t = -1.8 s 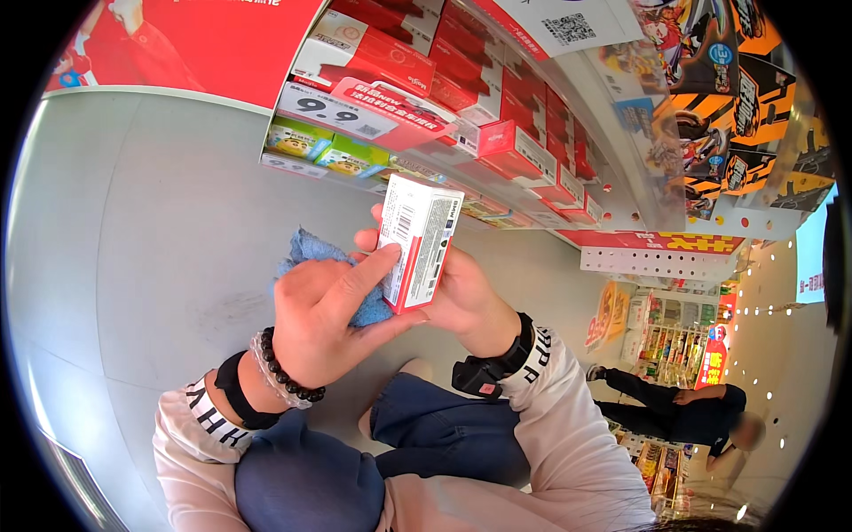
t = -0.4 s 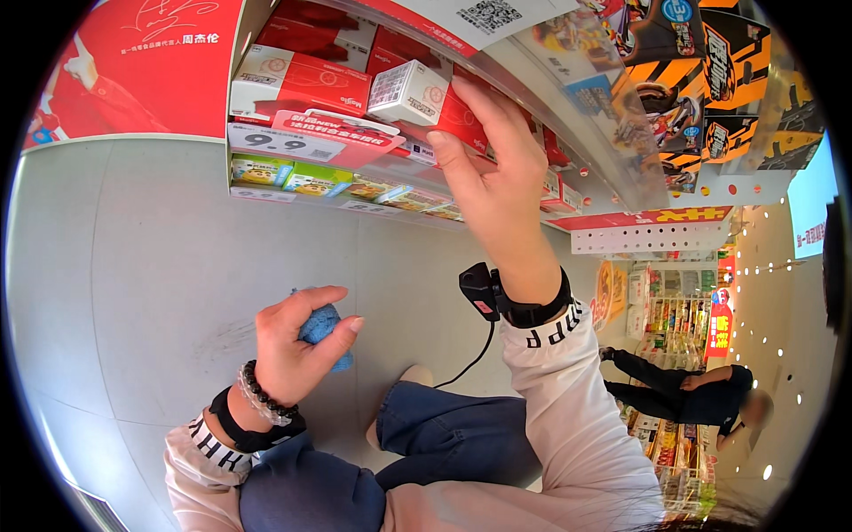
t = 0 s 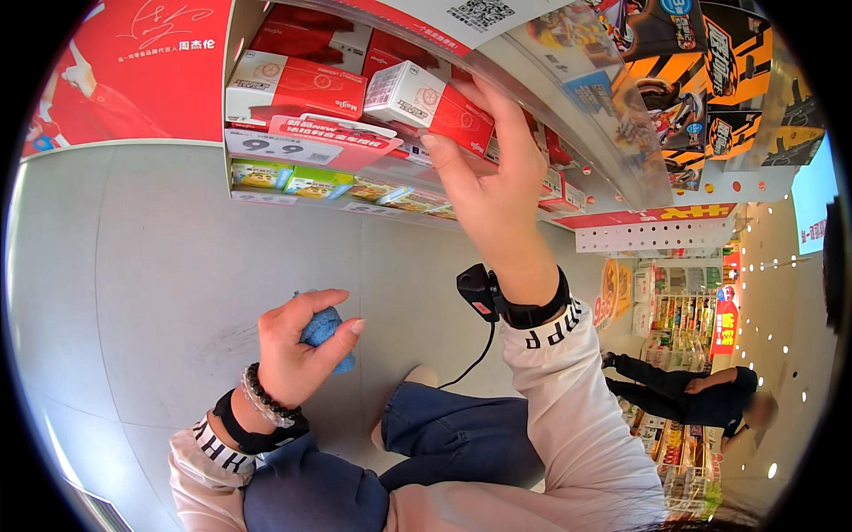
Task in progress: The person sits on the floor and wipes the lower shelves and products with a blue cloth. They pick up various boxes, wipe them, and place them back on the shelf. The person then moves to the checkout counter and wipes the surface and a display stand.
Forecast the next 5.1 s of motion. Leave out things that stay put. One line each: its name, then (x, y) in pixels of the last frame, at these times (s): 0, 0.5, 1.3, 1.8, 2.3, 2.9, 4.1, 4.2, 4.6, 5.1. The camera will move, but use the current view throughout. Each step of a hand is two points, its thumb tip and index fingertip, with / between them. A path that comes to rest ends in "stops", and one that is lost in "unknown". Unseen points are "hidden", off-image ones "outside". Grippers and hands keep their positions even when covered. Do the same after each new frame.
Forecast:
blue cloth: (324, 330) (330, 302) (335, 331) (334, 314) (331, 322) (333, 323) (339, 322) (339, 322) (365, 304) (364, 341)
red and white toy car box: (429, 106) (354, 233) (374, 242) (458, 112) (421, 98) (403, 106) (410, 125) stops
red and white toy car box: (481, 152) (481, 152) (481, 152) hidden hidden hidden (491, 199) (484, 204) (440, 260) (404, 294)
left hand: (358, 326)/(340, 298) (384, 307)/(341, 212) (365, 312)/(350, 246) (375, 327)/(360, 289) (370, 330)/(355, 300) (370, 327)/(358, 301) (364, 322)/(355, 295) (367, 322)/(356, 294) (399, 295)/(362, 221) (380, 293)/(386, 258)
right hand: (428, 140)/(471, 69) (368, 275)/(410, 156) (398, 260)/(406, 169) (452, 157)/(508, 75) (446, 131)/(457, 80) (421, 136)/(422, 92) (501, 219)/(500, 178) (501, 221)/(488, 187) (466, 228)/(418, 246) (420, 284)/(398, 261)

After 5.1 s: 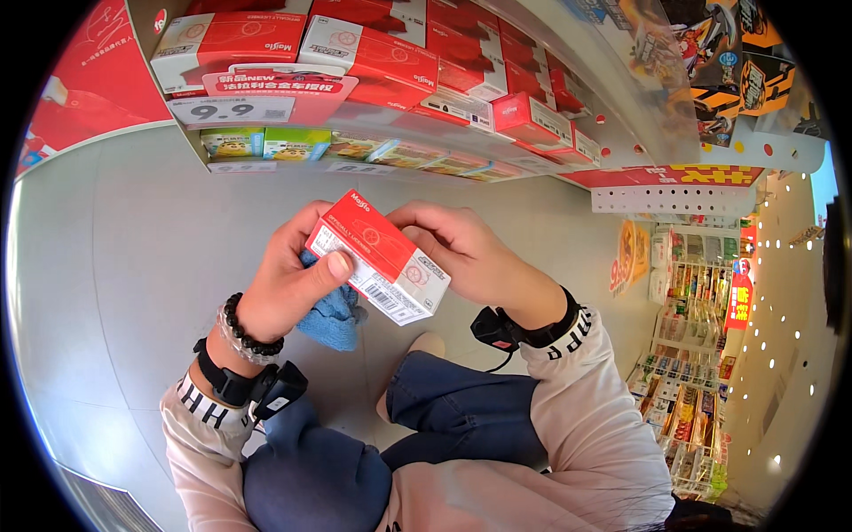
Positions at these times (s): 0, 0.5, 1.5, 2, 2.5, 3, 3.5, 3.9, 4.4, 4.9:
blue cloth: (332, 314) (336, 319) (322, 319) (325, 321) (371, 305) (325, 227) (249, 160) (249, 169) (252, 176) (250, 178)
red and white toy car box: (378, 258) (457, 183) (453, 89) stops
left hand: (343, 259)/(359, 217) (345, 233)/(387, 257) (341, 262)/(357, 269) (344, 273)/(350, 273) (401, 280)/(394, 273) (344, 206)/(336, 156) (278, 128)/(258, 71) (277, 146)/(258, 96) (277, 158)/(244, 102) (276, 162)/(246, 105)
right hand: (399, 246)/(373, 220) (461, 225)/(465, 152) (505, 121)/(530, 70) (534, 140)/(548, 104) (530, 139)/(549, 99) (505, 148)/(519, 104) (438, 96)/(436, 38) (399, 97)/(426, 31) (413, 96)/(429, 43) (410, 96)/(434, 41)

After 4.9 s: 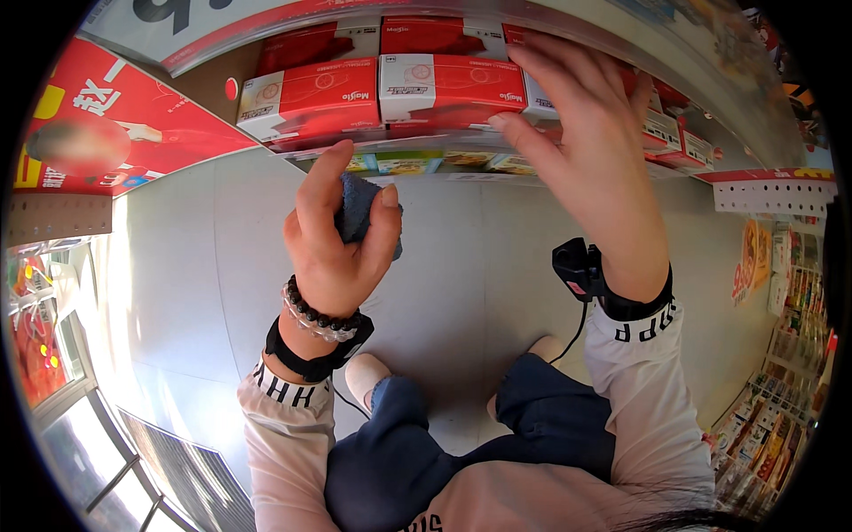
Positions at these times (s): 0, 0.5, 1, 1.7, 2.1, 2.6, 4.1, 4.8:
blue cloth: (359, 209) (361, 207) (358, 210) (388, 221) (436, 313) (454, 294) (450, 293) (440, 279)
red and white toy car box: (451, 88) (455, 87) (447, 94) (521, 179) (474, 227) (498, 237) (502, 214) (506, 219)
left hand: (385, 190)/(343, 144) (384, 190)/(339, 141) (384, 186)/(337, 140) (421, 215)/(382, 130) (483, 287)/(481, 225) (509, 285)/(490, 262) (491, 267)/(486, 259) (478, 260)/(454, 218)
right hand: (509, 114)/(520, 52) (513, 110)/(517, 52) (513, 121)/(533, 38) (492, 203)/(535, 67) (469, 293)/(485, 129) (517, 203)/(477, 198) (533, 185)/(478, 198) (540, 187)/(479, 196)

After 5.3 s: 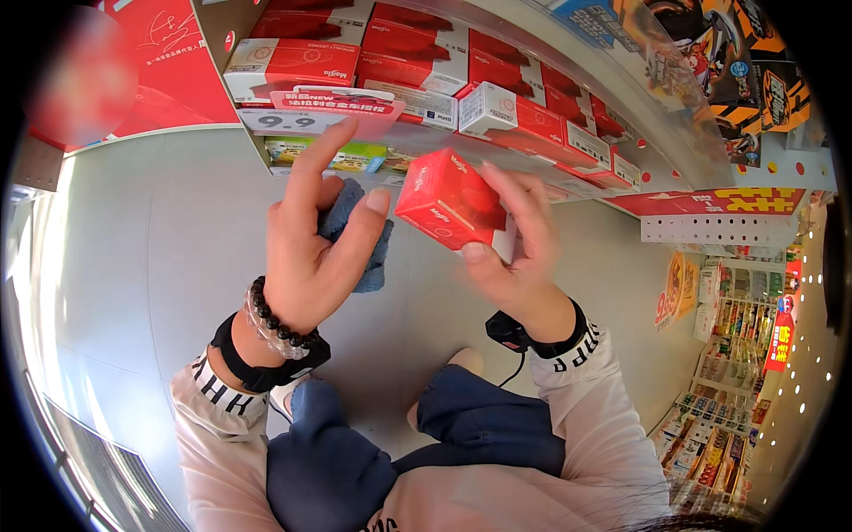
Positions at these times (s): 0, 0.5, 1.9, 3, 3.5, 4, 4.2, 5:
blue cloth: (354, 233) (339, 188) (338, 201) stops
red and white toy car box: (455, 205) (458, 187) (456, 164) (477, 198) (484, 188) (484, 187) (483, 183) (466, 142)
left hand: (378, 200)/(353, 126) (366, 173)/(365, 112) (363, 188)/(357, 120) stops
right hand: (455, 244)/(478, 165) (459, 240)/(519, 137) (493, 168)/(444, 132) (448, 250)/(543, 124) (437, 255)/(544, 135) (477, 238)/(543, 127) (503, 216)/(547, 118) (527, 148)/(512, 108)

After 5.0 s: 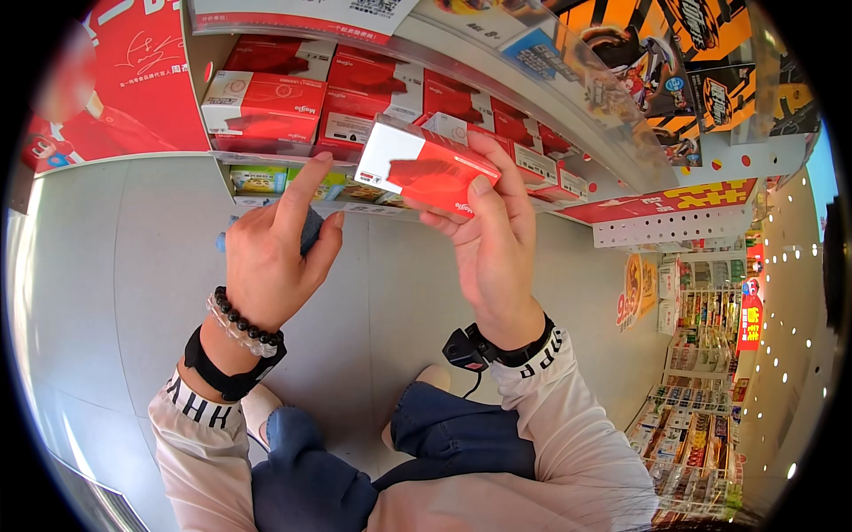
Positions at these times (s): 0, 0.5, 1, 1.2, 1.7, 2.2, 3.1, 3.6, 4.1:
red and white toy car box: (427, 169) (418, 124) (388, 127) (386, 126) (385, 133) (378, 128) (376, 120) stops
red and white toy car box: (459, 133) hidden hidden hidden hidden hidden (460, 141) (502, 166) (476, 161)
right hand: (483, 172)/(469, 134) (435, 170)/(470, 121) (413, 157)/(436, 117) (409, 158)/(435, 115) (424, 156)/(443, 118) (406, 157)/(427, 116) (462, 161)/(477, 116) (498, 175)/(522, 123) (466, 178)/(516, 116)

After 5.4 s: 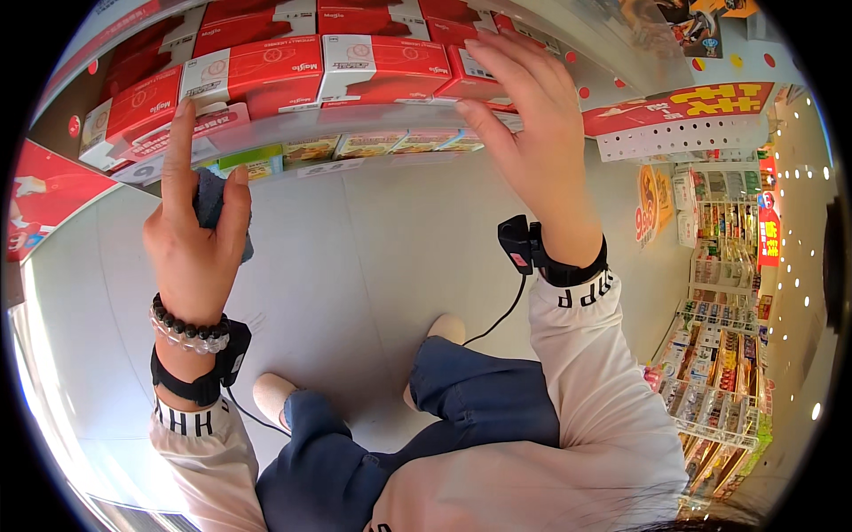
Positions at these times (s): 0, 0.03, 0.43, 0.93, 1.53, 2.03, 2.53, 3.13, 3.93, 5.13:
blue cloth: (213, 206) (212, 204) (260, 219) (380, 225) (376, 247) (350, 237) (206, 202) (212, 219) (201, 216) (221, 225)
red and white toy car box: (473, 73) (473, 73) (473, 73) (467, 79) (421, 201) (456, 180) (483, 125) (503, 86) (479, 87) (485, 87)
red and white toy car box: hidden hidden hidden hidden (537, 90) (537, 90) (537, 90) hidden hidden (557, 118)
left hand: (229, 174)/(188, 102) (228, 172)/(188, 100) (274, 195)/(250, 122) (402, 220)/(405, 184) (408, 250)/(390, 212) (382, 236)/(365, 172) (225, 178)/(179, 104) (230, 192)/(188, 132) (217, 192)/(158, 133) (232, 195)/(177, 129)
right hand: (465, 99)/(474, 45) (477, 101)/(486, 48) (549, 100)/(556, 52) (483, 107)/(503, 53) (436, 226)/(449, 137) (482, 199)/(487, 139) (514, 145)/(530, 98) (530, 109)/(550, 67) (498, 103)/(510, 64) (558, 141)/(583, 95)

